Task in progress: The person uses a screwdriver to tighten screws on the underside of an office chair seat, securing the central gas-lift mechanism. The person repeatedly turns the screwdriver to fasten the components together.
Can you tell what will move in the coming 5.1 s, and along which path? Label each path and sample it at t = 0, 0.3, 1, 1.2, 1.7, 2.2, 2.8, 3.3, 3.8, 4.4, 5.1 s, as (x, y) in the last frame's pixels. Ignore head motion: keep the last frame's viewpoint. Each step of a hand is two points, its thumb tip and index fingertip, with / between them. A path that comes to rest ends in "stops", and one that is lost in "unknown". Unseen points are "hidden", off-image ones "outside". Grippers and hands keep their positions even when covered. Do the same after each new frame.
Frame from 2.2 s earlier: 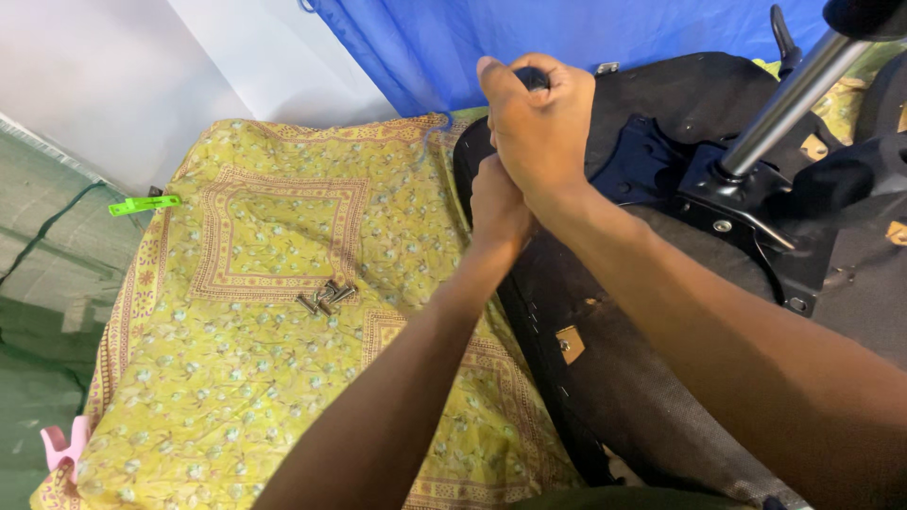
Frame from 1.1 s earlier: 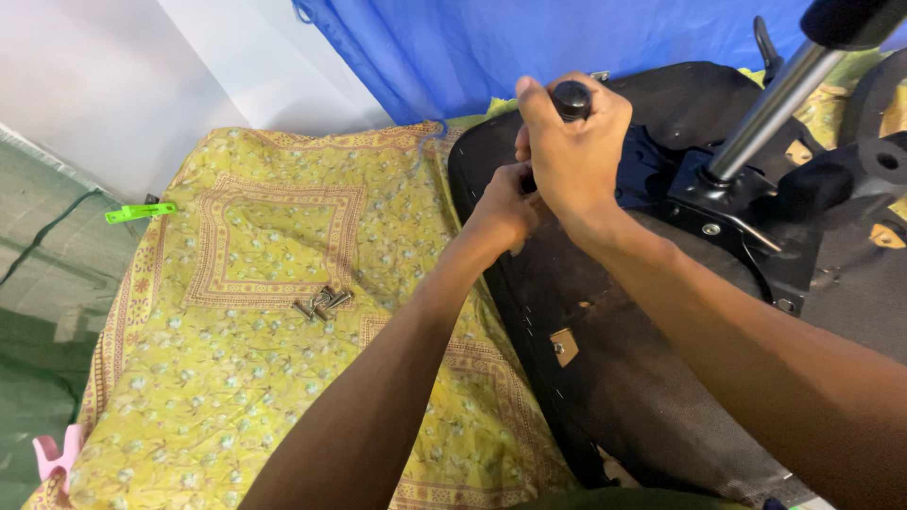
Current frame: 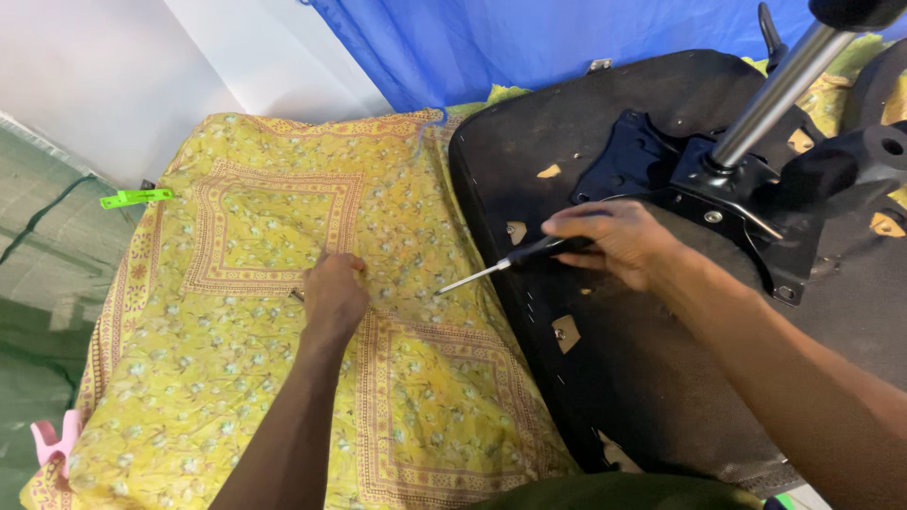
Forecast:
black-handled screwdriver: (522, 256) (472, 309) (591, 197) (594, 214) (664, 217) (662, 218) (645, 227) (648, 226) (648, 237) (651, 238) (671, 225)
black office chair seat: (709, 262) (709, 262) (709, 262) (709, 262) (723, 254) (717, 251) (718, 255) (702, 249) (704, 246) (728, 244) (728, 244)
gas-lift mechanism with black mounting plate: (720, 169) (720, 169) (720, 169) (720, 169) (738, 160) (732, 163) (742, 163) (722, 158) (716, 156) (760, 156) (760, 156)
small metal screw: hidden (353, 287) (531, 249) (556, 253) (618, 240) (619, 233) (607, 241) (609, 234) (606, 249) (607, 270) hidden
left hand: (357, 288)/(361, 267) (346, 289)/(357, 275) (522, 237)/(508, 227) (555, 241)/(545, 245) (555, 284)/(551, 297) (570, 287)/(553, 279) (559, 275)/(547, 272) (555, 285)/(524, 275) (558, 273)/(495, 234) (579, 236)/(581, 232) (683, 224)/(664, 202)
right hand: (550, 230)/(550, 225) (507, 315)/(500, 292) (548, 256)/(576, 254) (553, 272)/(558, 262) (623, 249)/(618, 248) (624, 243)/(619, 241) (612, 248)/(608, 247) (611, 241)/(609, 248) (609, 255)/(612, 254) (614, 275)/(624, 261) (694, 252)/(704, 228)

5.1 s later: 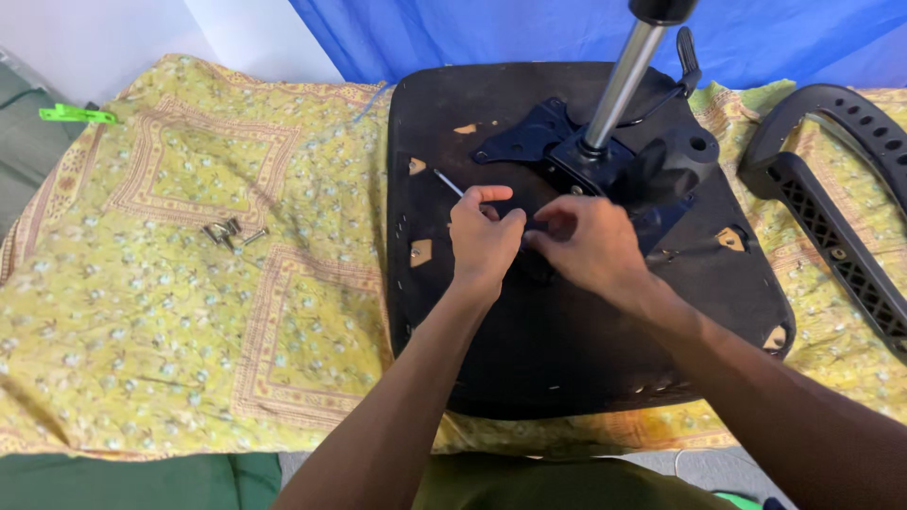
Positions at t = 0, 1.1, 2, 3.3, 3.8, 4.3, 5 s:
black-handled screwdriver: (489, 214) (522, 225) (468, 211) (357, 305) stops
black office chair seat: (581, 238) (581, 238) (581, 238) (581, 238) (596, 241) (590, 235) (597, 228)
gas-lift mechanism with black mounting plate: (591, 153) (599, 147) (563, 162) (563, 162) (569, 168) (591, 160) (587, 156)
left hand: (521, 215)/(507, 196) (605, 61)/(576, 48) (485, 258)/(458, 225) (508, 217)/(460, 190) (620, 277)/(540, 181) (618, 278)/(552, 167) (614, 276)/(548, 170)
right hand: (531, 239)/(542, 218) (638, 209)/(644, 136) (638, 176)/(628, 134) (614, 111)/(606, 48) (572, 89)/(578, 61) (601, 80)/(608, 56) (591, 72)/(597, 55)

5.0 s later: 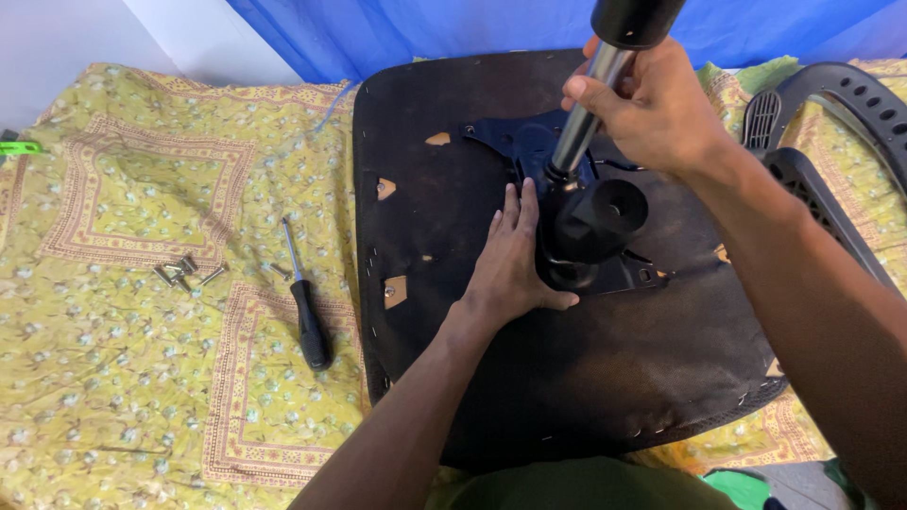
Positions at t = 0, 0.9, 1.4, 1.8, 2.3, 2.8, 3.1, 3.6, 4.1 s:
gas-lift mechanism with black mounting plate: (561, 174) (563, 179) (572, 180) (581, 176) (582, 177) (588, 176) (581, 176) (578, 171) (576, 165)
left hand: (573, 309)/(521, 181) (569, 314)/(523, 179) (544, 330)/(510, 237) (527, 314)/(511, 280) (526, 312)/(512, 279) (533, 307)/(515, 271) (578, 230)/(497, 142) (583, 194)/(549, 125) (584, 181)/(563, 146)
right hand: (570, 82)/(583, 62) (575, 83)/(589, 59) (678, 252)/(657, 217) (665, 308)/(653, 260) (660, 300)/(654, 259) (661, 300)/(657, 259) (675, 211)/(669, 178) (596, 173)/(586, 136) (573, 166)/(569, 143)

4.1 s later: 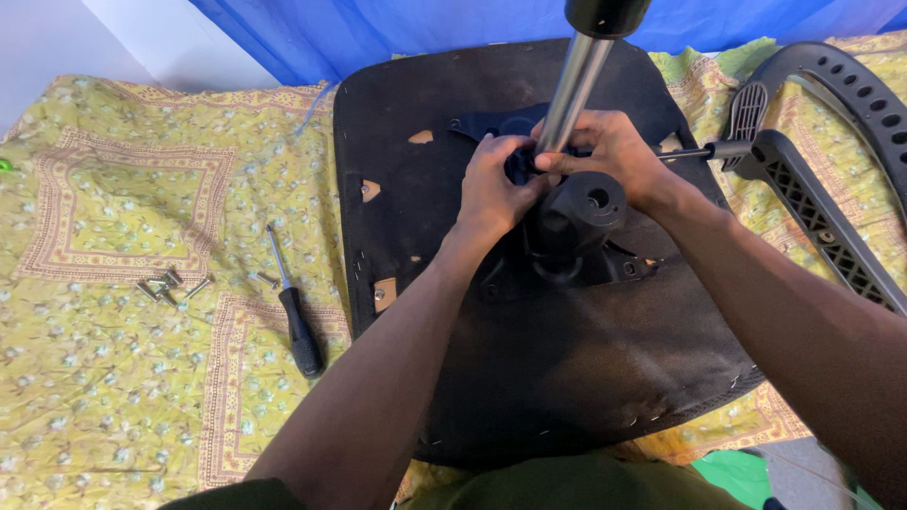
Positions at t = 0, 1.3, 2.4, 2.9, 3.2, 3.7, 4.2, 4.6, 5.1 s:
black-handled screwdriver: (289, 299) (289, 299) (289, 299) (289, 299) (289, 299) (289, 299) (289, 299) (315, 315) (363, 246)
gas-lift mechanism with black mounting plate: (543, 164) (546, 166) (548, 169) (522, 208) stops
small metal screw: hidden hidden hidden hidden hidden hidden hidden (243, 270) (289, 222)
left hand: (554, 179)/(532, 145) (555, 180)/(527, 149) (557, 180)/(529, 151) (517, 190)/(499, 154) (408, 226)/(403, 210) (210, 304)/(206, 299) (221, 290)/(206, 280) (236, 273)/(241, 263) (307, 224)/(264, 182)
right hand: (540, 165)/(536, 142) (540, 167)/(536, 149) (541, 169)/(537, 152) (576, 146)/(563, 113) (600, 101)/(637, 32) (345, 350)/(325, 319) (313, 358)/(317, 320) (320, 375)/(329, 308) (370, 229)/(391, 197)

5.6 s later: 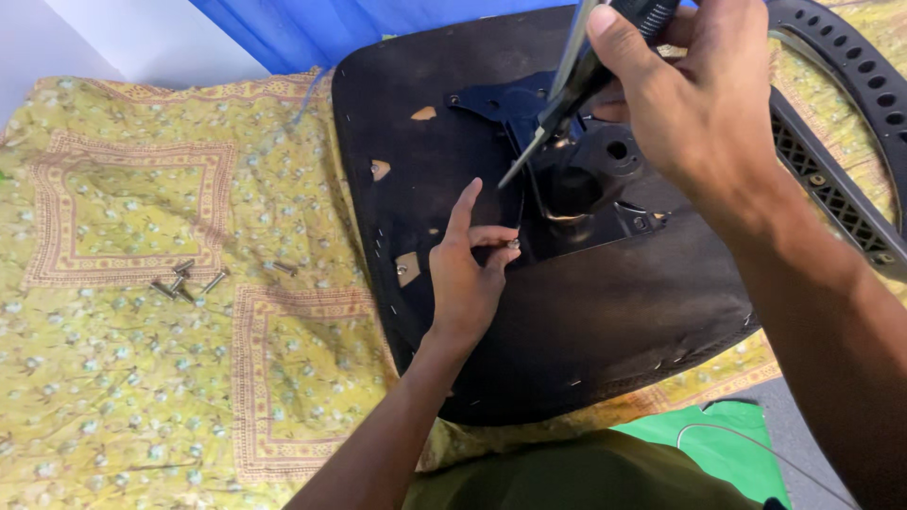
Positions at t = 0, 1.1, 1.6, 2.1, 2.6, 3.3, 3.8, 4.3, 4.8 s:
black-handled screwdriver: (564, 105) (588, 159) (581, 156) (564, 150) (568, 155) (568, 156) (531, 168) (542, 150) (558, 153)
small metal screw: (512, 244) (512, 245) (512, 242) (514, 245) (510, 246) (512, 244) (538, 254) hidden hidden
left hand: (510, 249)/(474, 178) (507, 254)/(457, 174) (510, 252)/(458, 180) (519, 252)/(479, 189) (523, 247)/(515, 226) (525, 243)/(517, 227) (526, 229)/(522, 221) (563, 200)/(532, 152) (555, 203)/(543, 197)
right hand: (605, 13)/(619, 2) (585, 115)/(614, 84) (569, 129)/(592, 86) (530, 157)/(558, 91) (533, 160)/(562, 92) (535, 174)/(552, 107) (544, 185)/(514, 116) (537, 176)/(560, 95) (538, 170)/(540, 133)

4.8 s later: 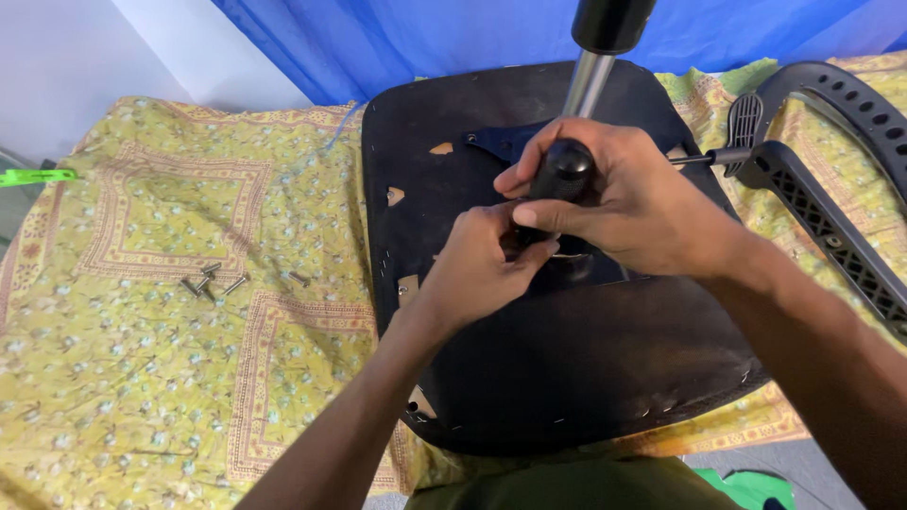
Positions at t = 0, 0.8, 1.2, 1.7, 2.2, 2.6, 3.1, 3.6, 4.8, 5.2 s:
left hand: (551, 246)/(541, 239) (543, 239)/(551, 210) (550, 249)/(559, 255) (541, 240)/(551, 204) (551, 238)/(559, 215) (565, 247)/(556, 219) (552, 240)/(553, 249) (551, 245)/(556, 217) (550, 236)/(553, 235) (543, 250)/(546, 206)
right hand: (524, 212)/(528, 179) (504, 210)/(506, 155) (544, 238)/(503, 183) (514, 213)/(516, 156) (509, 217)/(516, 180) (503, 198)/(534, 168) (529, 212)/(512, 169) (511, 193)/(536, 147) (522, 198)/(510, 160) (498, 194)/(526, 157)

